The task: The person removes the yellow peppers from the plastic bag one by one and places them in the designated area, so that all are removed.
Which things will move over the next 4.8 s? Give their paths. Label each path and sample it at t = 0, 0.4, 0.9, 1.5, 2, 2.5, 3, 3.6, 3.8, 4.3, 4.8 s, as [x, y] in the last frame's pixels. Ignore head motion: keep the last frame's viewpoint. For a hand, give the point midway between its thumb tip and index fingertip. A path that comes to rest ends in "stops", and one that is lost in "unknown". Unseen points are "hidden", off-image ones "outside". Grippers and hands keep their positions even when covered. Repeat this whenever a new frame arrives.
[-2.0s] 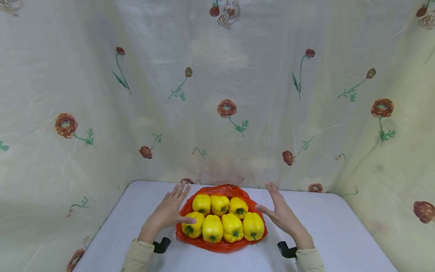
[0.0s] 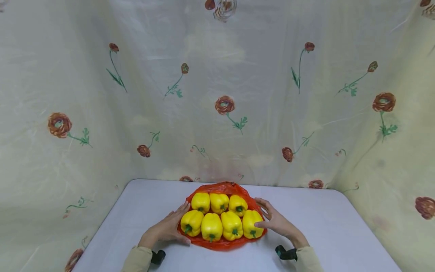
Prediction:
yellow bell pepper: [253, 224] [252, 225] [252, 225] [252, 227] [252, 227] [248, 228] [249, 225] [249, 224] [250, 223] [251, 220] [257, 215]
right hand: [255, 205] [253, 210] [253, 213] [251, 216] [253, 216] [250, 218] [251, 215] [251, 214] [251, 213] [253, 210] [259, 205]

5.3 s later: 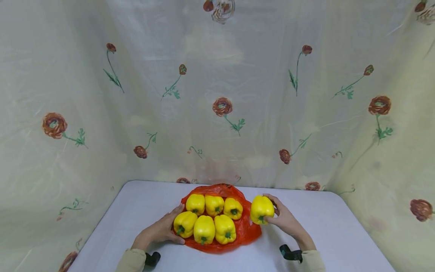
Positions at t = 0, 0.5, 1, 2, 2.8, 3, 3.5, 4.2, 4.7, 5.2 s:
yellow bell pepper: [262, 210] [269, 206] [276, 204] [279, 208] [276, 213] stops
right hand: [263, 200] [270, 197] [278, 196] [282, 200] [279, 205] [278, 205] unknown

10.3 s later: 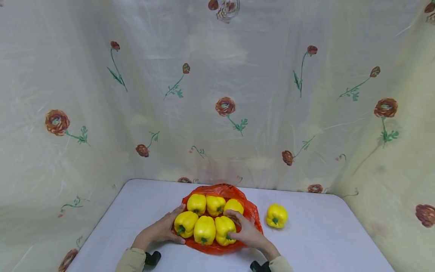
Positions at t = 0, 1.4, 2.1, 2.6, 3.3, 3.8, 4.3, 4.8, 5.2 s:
yellow bell pepper: [226, 231] [225, 235] [225, 235] [225, 234] [226, 233] [227, 229] [229, 227] [235, 222] [244, 215]

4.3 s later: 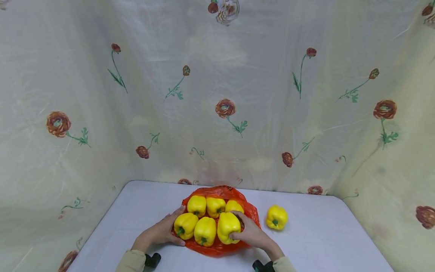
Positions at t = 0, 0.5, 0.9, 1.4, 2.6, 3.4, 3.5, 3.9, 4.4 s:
yellow bell pepper: [229, 228] [235, 224] [244, 216] [260, 210] [294, 206] [299, 212] [299, 213] [300, 216] [301, 221]
right hand: [232, 216] [237, 212] [246, 206] [262, 200] [295, 196] [300, 202] [300, 204] [301, 206] [301, 210]

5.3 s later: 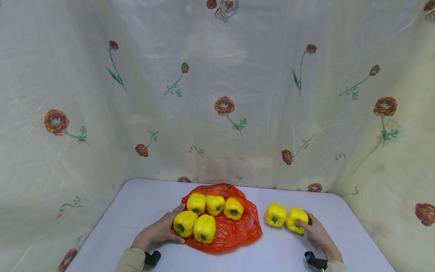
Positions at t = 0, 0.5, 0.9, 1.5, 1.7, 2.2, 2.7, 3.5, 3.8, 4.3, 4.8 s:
right hand: [297, 209] [299, 208] [303, 206] [308, 203] [309, 203] [311, 201] [313, 200] [300, 191] [287, 189] [267, 190] [249, 197]

